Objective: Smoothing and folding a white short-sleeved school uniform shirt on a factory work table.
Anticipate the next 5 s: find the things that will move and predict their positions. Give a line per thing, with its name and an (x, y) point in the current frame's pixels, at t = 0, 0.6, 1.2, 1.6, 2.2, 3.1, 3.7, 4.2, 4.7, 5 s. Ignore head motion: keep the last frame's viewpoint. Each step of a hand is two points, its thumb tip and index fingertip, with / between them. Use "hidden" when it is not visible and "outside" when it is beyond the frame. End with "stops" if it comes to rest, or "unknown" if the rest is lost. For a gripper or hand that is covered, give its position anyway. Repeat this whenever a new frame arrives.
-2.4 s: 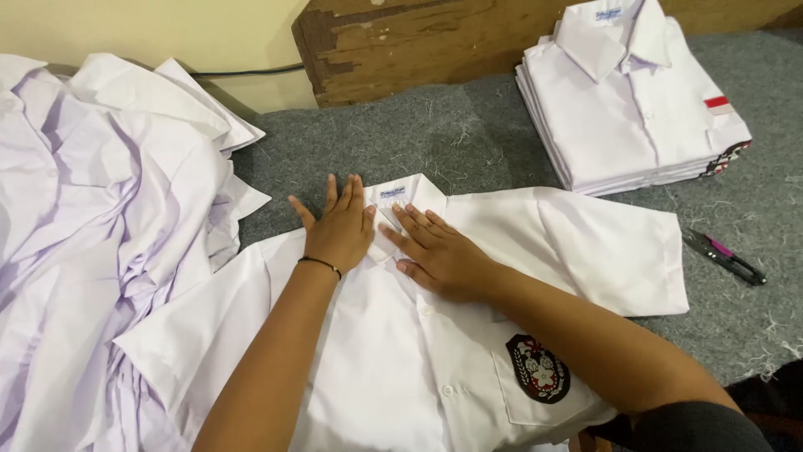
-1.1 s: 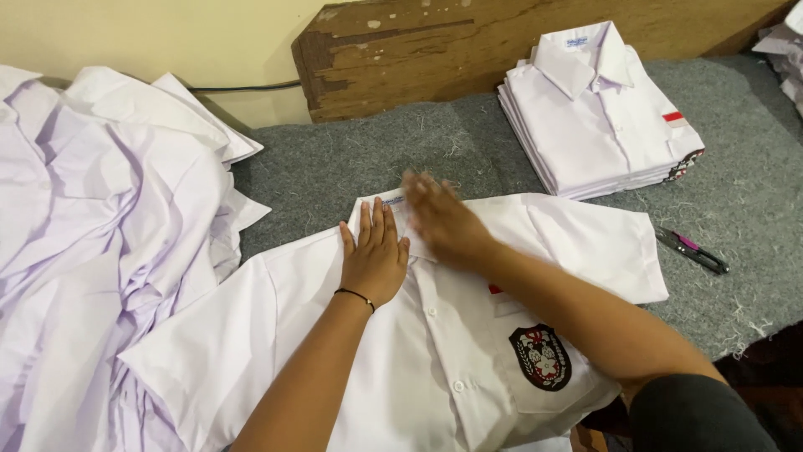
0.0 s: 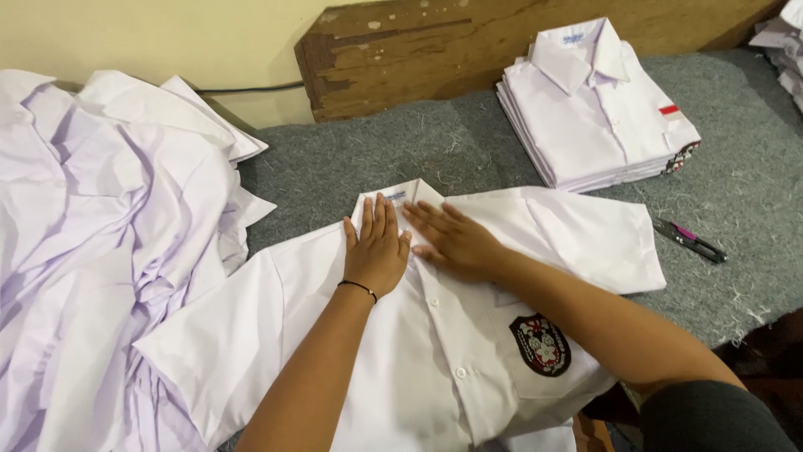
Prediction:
white short-sleeved school shirt with badge: (437, 331) (437, 331) (436, 327) (436, 328) (437, 327) (443, 334) (438, 342) (408, 386) (406, 414) (410, 408)
left hand: (407, 233)/(389, 204) (352, 202)/(329, 187) (363, 202)/(360, 202) (362, 195)/(360, 200) (429, 229)/(423, 196) (307, 250)/(291, 228) (320, 401)/(291, 433) outside outside/(278, 442) (343, 357)/(338, 351)
right hand: (413, 251)/(402, 214) (417, 235)/(411, 194) (418, 233)/(409, 190) (419, 231)/(412, 187) (426, 221)/(423, 181) (505, 366)/(533, 365) (455, 377)/(480, 374) (445, 444)/(463, 441) (578, 250)/(581, 240) (582, 240)/(587, 245)

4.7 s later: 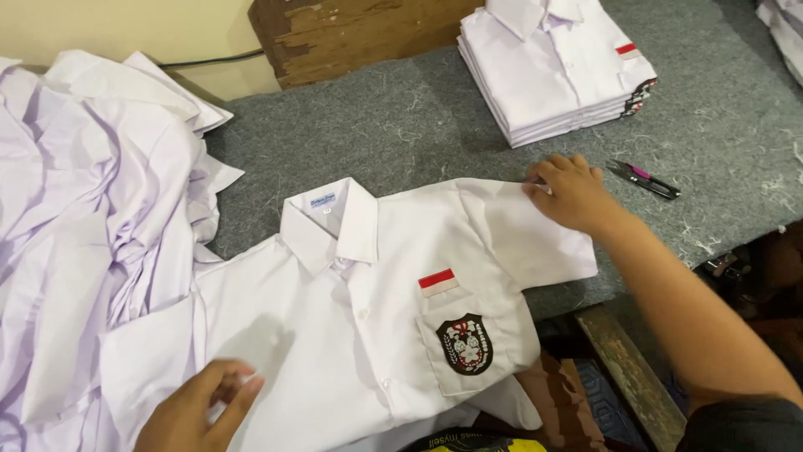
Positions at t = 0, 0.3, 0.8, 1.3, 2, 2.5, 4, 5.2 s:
white short-sleeved school shirt with badge: (371, 352) (374, 345) (382, 340) stops
left hand: (257, 387)/(249, 374) (296, 295)/(294, 291) (406, 257)/(398, 230) (402, 240)/(391, 209) (404, 240)/(391, 209) (405, 241)/(392, 210) (402, 242)/(389, 211) (305, 176)/(291, 183)
right hand: (528, 193)/(533, 184) (530, 182)/(538, 188) (536, 165)/(541, 160) (437, 233)/(439, 190) (444, 230)/(442, 197) (555, 190)/(583, 159) (531, 185)/(556, 150) (563, 151)/(565, 157)

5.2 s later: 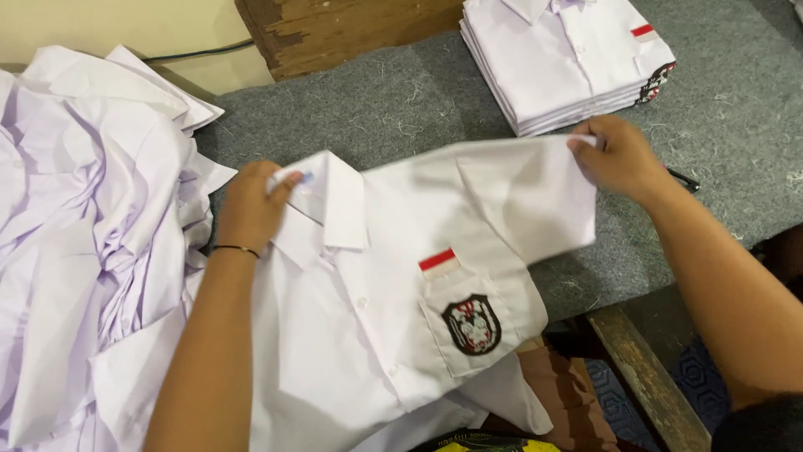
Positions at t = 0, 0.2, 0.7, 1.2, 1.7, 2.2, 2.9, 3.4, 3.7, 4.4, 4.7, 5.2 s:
white short-sleeved school shirt with badge: (381, 344) (358, 316) (353, 303) (353, 303) (353, 305) (354, 306) (354, 308) (354, 290) (356, 286) (366, 302) (363, 284) (329, 311)
left hand: (299, 175)/(285, 182) (259, 143)/(235, 147) (349, 187)/(334, 165) (387, 231)/(365, 199) (386, 232)/(364, 201) (385, 236)/(362, 201) (243, 212)/(226, 199) (226, 221)/(209, 191) (263, 181)/(276, 143) (408, 113)/(398, 117) (320, 22)/(303, 25) outside/(83, 22)
right hand: (574, 143)/(576, 149) (542, 106)/(540, 101) (428, 170)/(426, 153) (475, 189)/(475, 154) (517, 148)/(536, 142) (494, 196)/(488, 165) (530, 150)/(537, 154) (511, 122)/(524, 112) (483, 216)/(502, 223) (491, 267)/(489, 244) (522, 301)/(515, 295) (548, 325)/(549, 326)

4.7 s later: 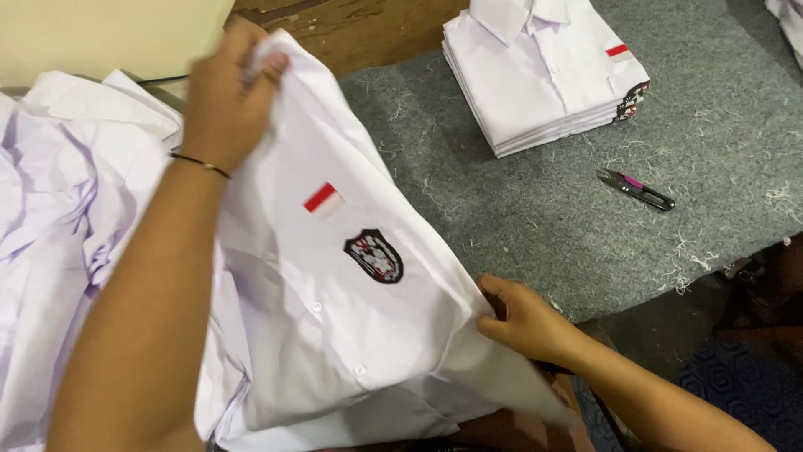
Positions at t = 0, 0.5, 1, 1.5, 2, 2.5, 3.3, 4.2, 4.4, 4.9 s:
white short-sleeved school shirt with badge: (321, 306) (285, 334) (378, 429) (366, 366) (371, 345) stops
left hand: (280, 58)/(263, 61) (81, 40)/(51, 66) outside/(111, 390) (145, 272)/(130, 212) (231, 215)/(214, 231) (219, 190)/(209, 186) (334, 267)/(314, 234) stops
right hand: (486, 322)/(480, 316) (512, 346)/(515, 347) (746, 309)/(756, 302) (562, 149)/(560, 149) (566, 182)/(579, 180) (573, 170)/(579, 169) (345, 275)/(346, 232) (391, 252)/(393, 209) (411, 236)/(414, 198) (562, 170)/(566, 156)

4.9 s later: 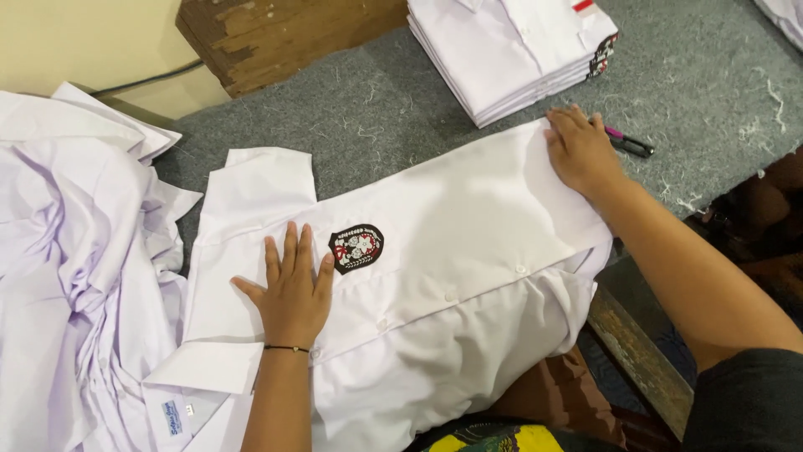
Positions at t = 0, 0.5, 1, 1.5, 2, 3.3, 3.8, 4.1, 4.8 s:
right hand: (546, 129)/(548, 115) (554, 123)/(548, 119) (549, 116)/(543, 109) (417, 240)/(409, 202) (525, 157)/(535, 123) (418, 232)/(414, 185) (531, 179)/(541, 136) (520, 180)/(528, 148) (275, 148)/(282, 139)

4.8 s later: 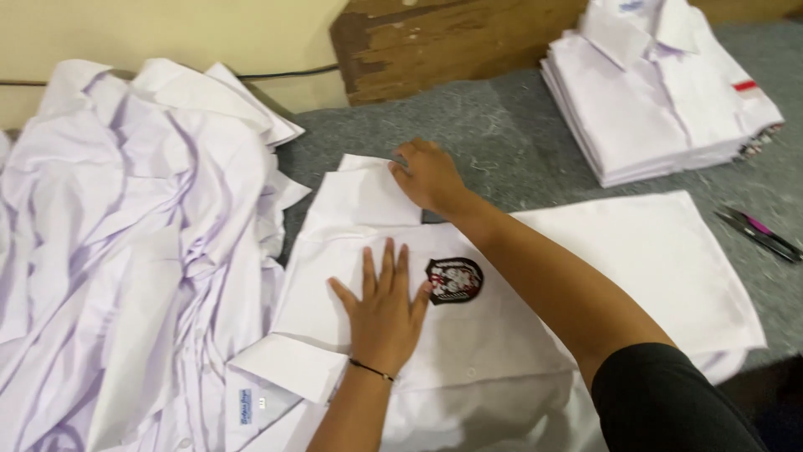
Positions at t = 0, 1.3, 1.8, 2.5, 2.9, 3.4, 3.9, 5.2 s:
white short-sleeved school shirt with badge: (472, 369) (465, 350) (463, 345) (463, 349) stops
left hand: (429, 282)/(404, 249) (323, 206)/(304, 211) (305, 213)/(301, 221) (292, 223)/(294, 201) (302, 224)/(302, 201) (303, 232)/(309, 206) (295, 232)/(302, 198) (328, 218)/(331, 199)
right hand: (391, 165)/(396, 156) (371, 157)/(376, 147) (367, 151)/(358, 148) (329, 214)/(322, 183) (306, 249)/(288, 217) (346, 178)/(343, 151) (325, 235)/(309, 203) (422, 170)/(419, 165)

